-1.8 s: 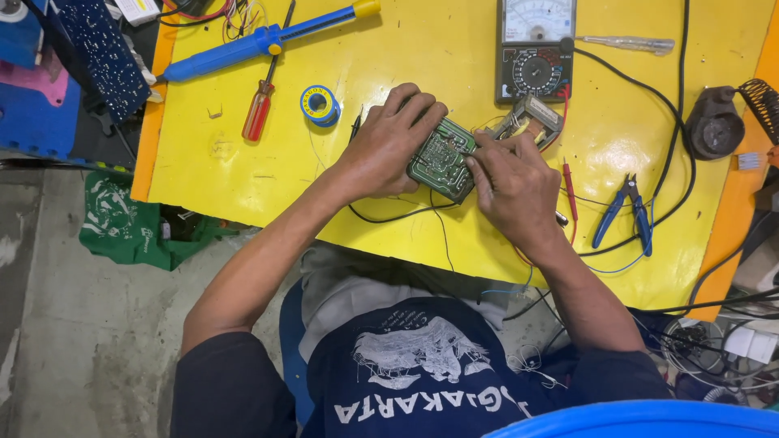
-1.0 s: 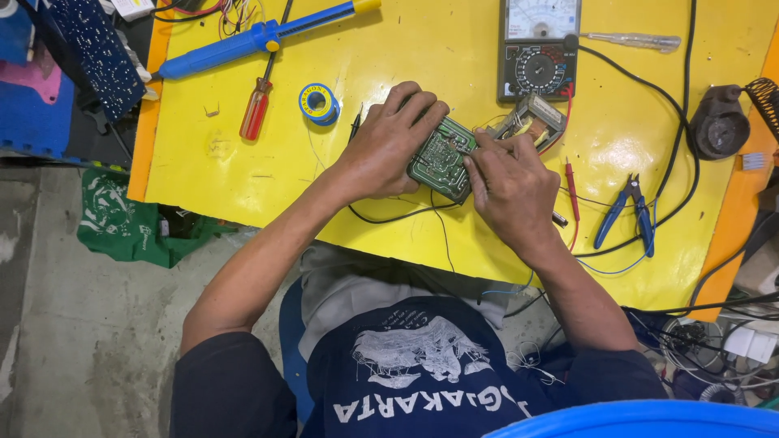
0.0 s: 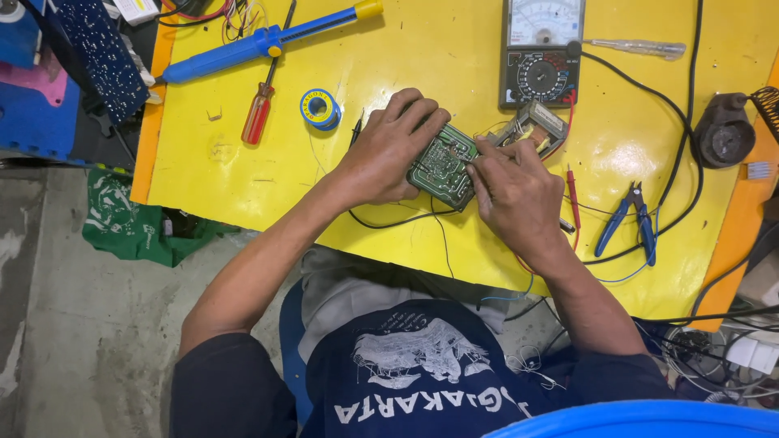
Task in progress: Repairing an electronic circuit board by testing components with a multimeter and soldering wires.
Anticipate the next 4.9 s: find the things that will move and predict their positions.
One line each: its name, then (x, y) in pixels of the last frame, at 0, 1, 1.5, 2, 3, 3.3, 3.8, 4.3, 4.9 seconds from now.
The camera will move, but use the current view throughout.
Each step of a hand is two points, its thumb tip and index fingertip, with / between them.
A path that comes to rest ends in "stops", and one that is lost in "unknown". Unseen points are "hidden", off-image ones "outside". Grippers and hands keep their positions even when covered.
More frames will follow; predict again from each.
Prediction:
green circuit board: (438, 163) (439, 163) (439, 162) (439, 163) (438, 163) (439, 162) (440, 167) (430, 156) (428, 149)
metal utility knife: (517, 190) (515, 190) (513, 189) (512, 191) (512, 191) (513, 192) (517, 198) (619, 192) (616, 175)
left hand: (407, 183)/(445, 120) (408, 182)/(448, 120) (406, 182)/(446, 120) (407, 185)/(448, 120) (405, 182)/(447, 120) (407, 180)/(448, 120) (425, 185)/(449, 124) (419, 199)/(443, 116) (485, 294)/(487, 290)
right hand: (469, 162)/(475, 169) (470, 164)/(473, 168) (470, 160)/(475, 166) (467, 161)/(473, 167) (469, 160)/(475, 168) (470, 160)/(477, 166) (474, 165)/(480, 149) (607, 147)/(604, 147) (574, 213)/(586, 213)

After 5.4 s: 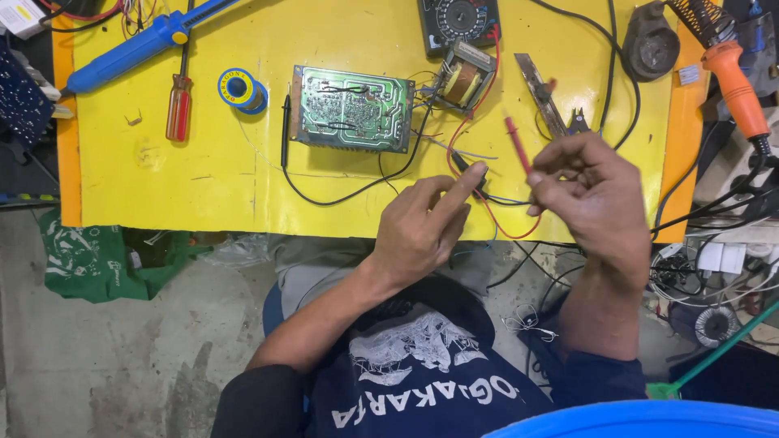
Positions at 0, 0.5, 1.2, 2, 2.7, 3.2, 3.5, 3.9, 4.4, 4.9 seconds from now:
red multimeter probe: (520, 148) (274, 98) (265, 65) (285, 89) (298, 89) (330, 123) (338, 129) (344, 134) stops
black multimeter probe: (286, 131) hidden hidden hidden (280, 209) (452, 172) (452, 167) (441, 103) (421, 113) (420, 114)
red alligator clip lead: (548, 89) (504, 62) stops
left hand: (465, 198)/(483, 168) (289, 79)/(300, 60) (272, 50)/(287, 34) (304, 97)/(289, 65) (315, 92)/(314, 55) (344, 117)/(345, 94) (354, 124)/(359, 109) (363, 127)/(365, 111) stops
right hand: (531, 183)/(538, 162) (468, 223)/(477, 198) (505, 88)/(504, 88) (276, 172)/(290, 184) (293, 234)/(282, 223) (453, 172)/(446, 162) (443, 174)/(429, 165) (441, 114)/(431, 92) (414, 114)/(408, 106) (412, 113)/(407, 108)

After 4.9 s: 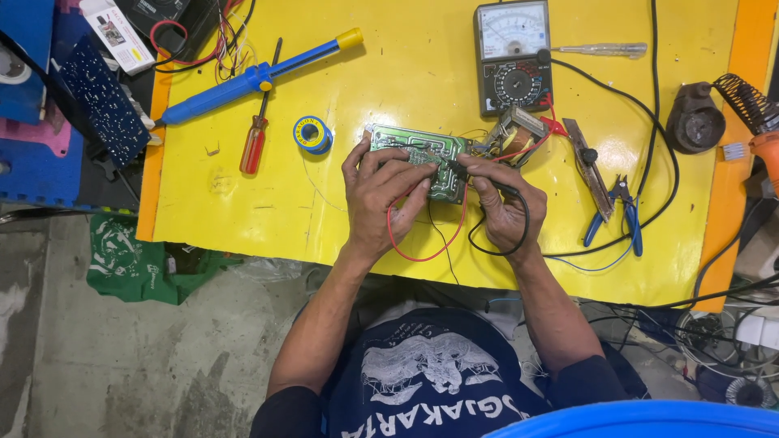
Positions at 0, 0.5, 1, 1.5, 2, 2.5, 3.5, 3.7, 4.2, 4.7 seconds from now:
red multimeter probe: (411, 187) (411, 186) (411, 187) (413, 188) (414, 184) (415, 187) (378, 212) (374, 232) (380, 235) (406, 252)
black multimeter probe: (484, 178) (485, 177) (487, 176) (482, 186) (489, 182) (490, 185) (581, 171) (569, 179) stops
left hand: (429, 181)/(435, 169) (429, 179)/(433, 165) (429, 180)/(437, 168) (431, 182)/(436, 168) (429, 178)/(431, 162) (431, 179)/(437, 163) (385, 219)/(384, 203) (384, 229)/(388, 218) (373, 235)/(375, 220) (438, 249)/(443, 246)
right hand: (476, 175)/(471, 170) (479, 172)/(474, 168) (486, 171)/(477, 167) (473, 182)/(468, 178) (487, 179)/(479, 173) (486, 180)/(478, 176) (602, 187)/(587, 151) (529, 209)/(520, 201) (489, 193)/(488, 186) (487, 264)/(485, 259)

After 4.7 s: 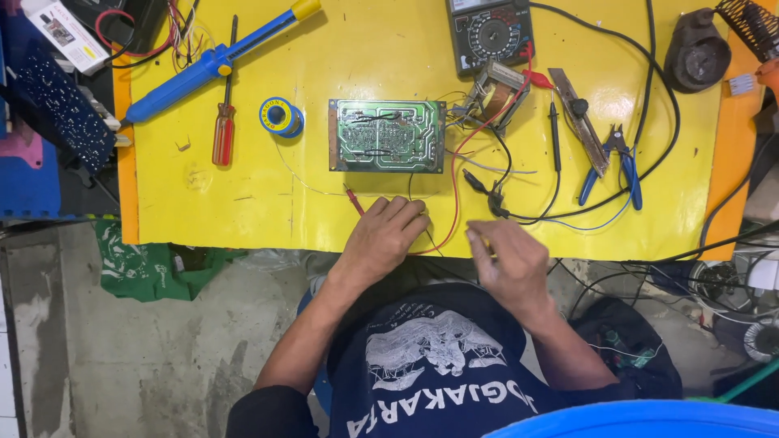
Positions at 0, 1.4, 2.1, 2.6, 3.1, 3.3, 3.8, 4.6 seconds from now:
metal utility knife: (579, 120) (579, 120) (627, 102) (613, 112) stops
bundle of thin colored wires: (189, 39) (189, 39) (189, 39) (189, 39) (152, 18) (229, 108) (333, 219) (388, 216)
thin blue wire: (562, 224) (560, 220) (562, 241) stops
thin black wire: (416, 215) (416, 181) (393, 270) stops
left hand: (422, 225)/(426, 221) (342, 178)/(342, 177) (360, 206)/(351, 191) (322, 134)/(314, 125) (140, 7)/outside (270, 127)/(272, 119) (347, 228)/(353, 221) (404, 227)/(400, 206)
right hand: (472, 235)/(470, 231) (511, 218)/(499, 210) (641, 129)/(643, 132) (487, 198)/(494, 185) (498, 204)/(497, 198) (460, 201)/(453, 190) (356, 229)/(351, 222) (398, 208)/(404, 211)

